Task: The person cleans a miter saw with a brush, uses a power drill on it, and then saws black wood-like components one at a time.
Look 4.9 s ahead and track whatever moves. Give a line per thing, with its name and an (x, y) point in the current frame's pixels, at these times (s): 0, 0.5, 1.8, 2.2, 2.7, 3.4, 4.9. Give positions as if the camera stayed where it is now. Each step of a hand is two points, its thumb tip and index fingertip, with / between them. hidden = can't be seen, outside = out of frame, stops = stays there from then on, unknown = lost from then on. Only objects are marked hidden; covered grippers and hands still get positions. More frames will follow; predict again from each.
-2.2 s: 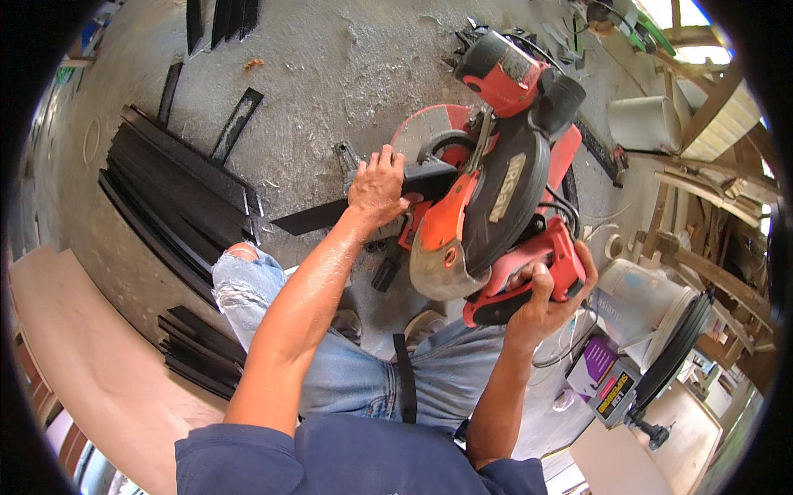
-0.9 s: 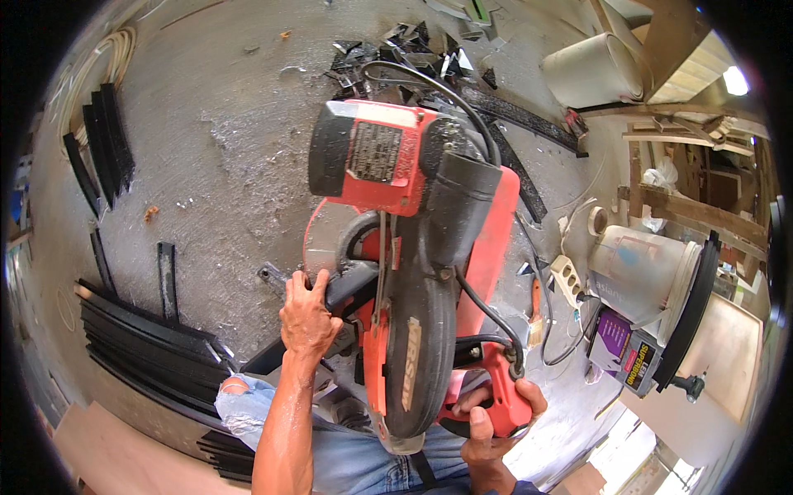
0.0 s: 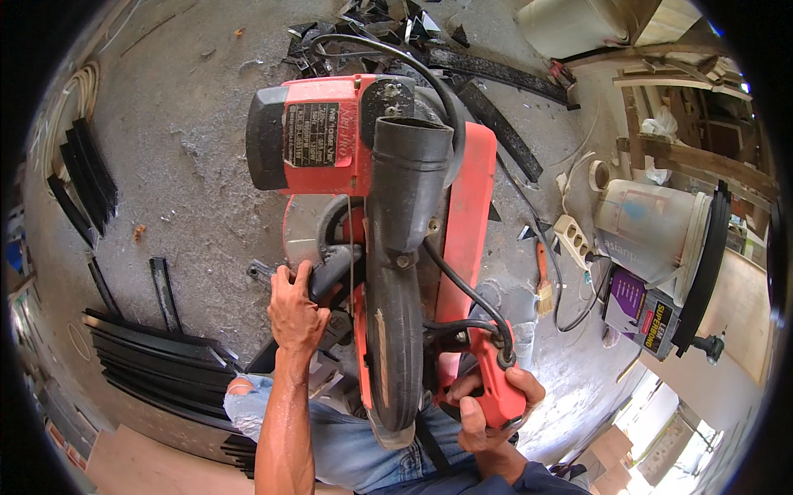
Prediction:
red and black miter saw: (396, 245) (396, 246) (395, 247) (397, 240) (392, 250) (389, 255) (395, 297)
black mitered strip: (301, 307) (300, 306) (300, 305) (301, 304) (300, 307) (299, 309) (309, 286)
left hand: (329, 294)/(310, 267) (328, 293)/(309, 266) (326, 295)/(309, 266) (326, 294)/(310, 266) (332, 294)/(310, 269) (322, 304)/(309, 270) (327, 276)/(317, 246)
right hand: (462, 400)/(513, 368) (459, 400)/(512, 368) (459, 401)/(513, 369) (470, 410)/(534, 357) (459, 411)/(515, 377) (456, 416)/(511, 383) (509, 418)/(512, 337)

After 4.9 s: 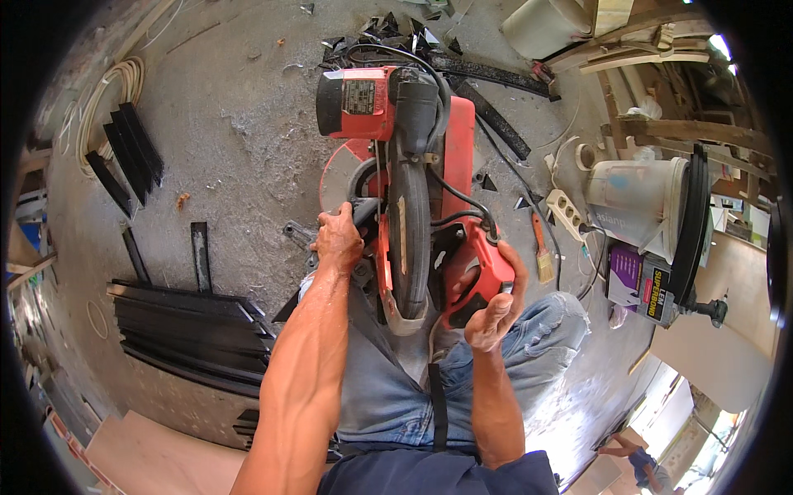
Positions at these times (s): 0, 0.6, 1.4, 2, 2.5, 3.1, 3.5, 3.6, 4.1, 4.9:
red and black miter saw: (409, 204) (408, 199) (410, 206) (412, 196) (409, 185) (406, 186) (410, 183) (411, 183) (409, 185) (408, 189)
left hand: (351, 236)/(343, 211) (363, 227)/(350, 211) (363, 225)/(350, 213) (365, 226)/(350, 216) (368, 225)/(353, 213) stops
right hand: (506, 299)/(501, 244) (523, 275)/(508, 238) (531, 258)/(510, 219) (536, 261)/(511, 220) (540, 251)/(515, 214) (553, 244)/(531, 203) (558, 243)/(534, 204) (557, 244)/(533, 205) (547, 262)/(535, 214) (529, 269)/(520, 216)

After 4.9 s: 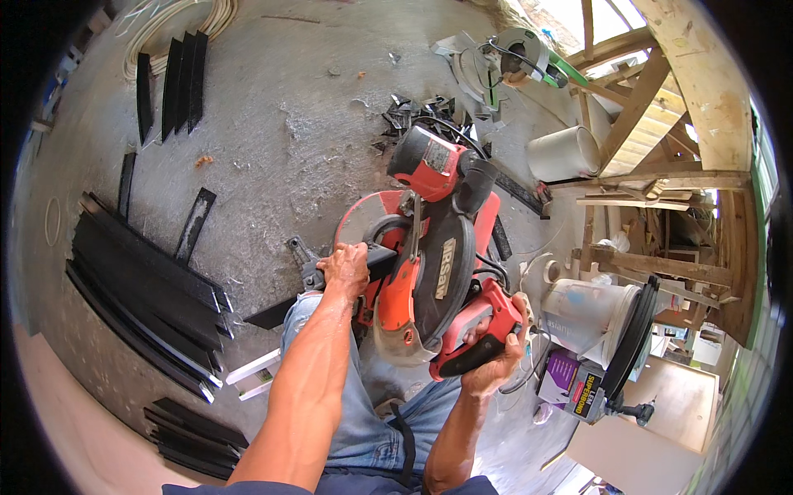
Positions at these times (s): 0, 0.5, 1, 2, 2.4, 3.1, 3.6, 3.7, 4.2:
red and black miter saw: (439, 251) (436, 251) (439, 251) (437, 253) (436, 254) (440, 248) (445, 247) (450, 251) (460, 250)
black mitered strip: (335, 281) (333, 280) (335, 281) (336, 281) (335, 282) (327, 276) (334, 262) (338, 263) (344, 254)
left hand: (364, 271)/(356, 254) (363, 272)/(355, 254) (364, 272)/(356, 255) (364, 271)/(356, 255) (363, 272)/(356, 256) (358, 268)/(351, 254) (351, 265)/(346, 250) (350, 265)/(347, 250) (345, 261)/(346, 250)
right hand: (518, 335)/(513, 298) (518, 333)/(514, 298) (518, 332)/(516, 296) (516, 334)/(515, 299) (511, 338)/(508, 304) (496, 337)/(496, 302) (490, 335)/(491, 301) (491, 335)/(494, 302) (482, 333)/(488, 300)

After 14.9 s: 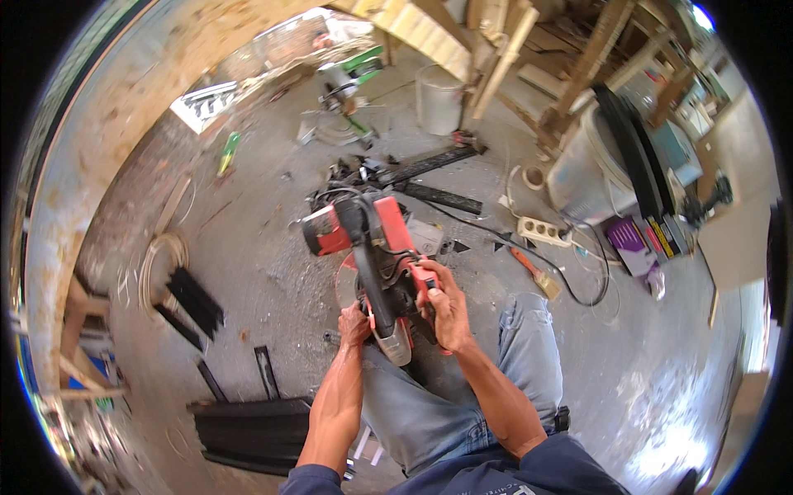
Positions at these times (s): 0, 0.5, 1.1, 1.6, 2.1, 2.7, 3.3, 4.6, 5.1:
right hand: (430, 291)/(421, 267) (443, 289)/(431, 264) (445, 297)/(436, 272) (435, 298)/(427, 272) (435, 300)/(426, 272) (434, 299)/(425, 273) (434, 301)/(425, 274) (429, 298)/(424, 268) (428, 298)/(424, 267)

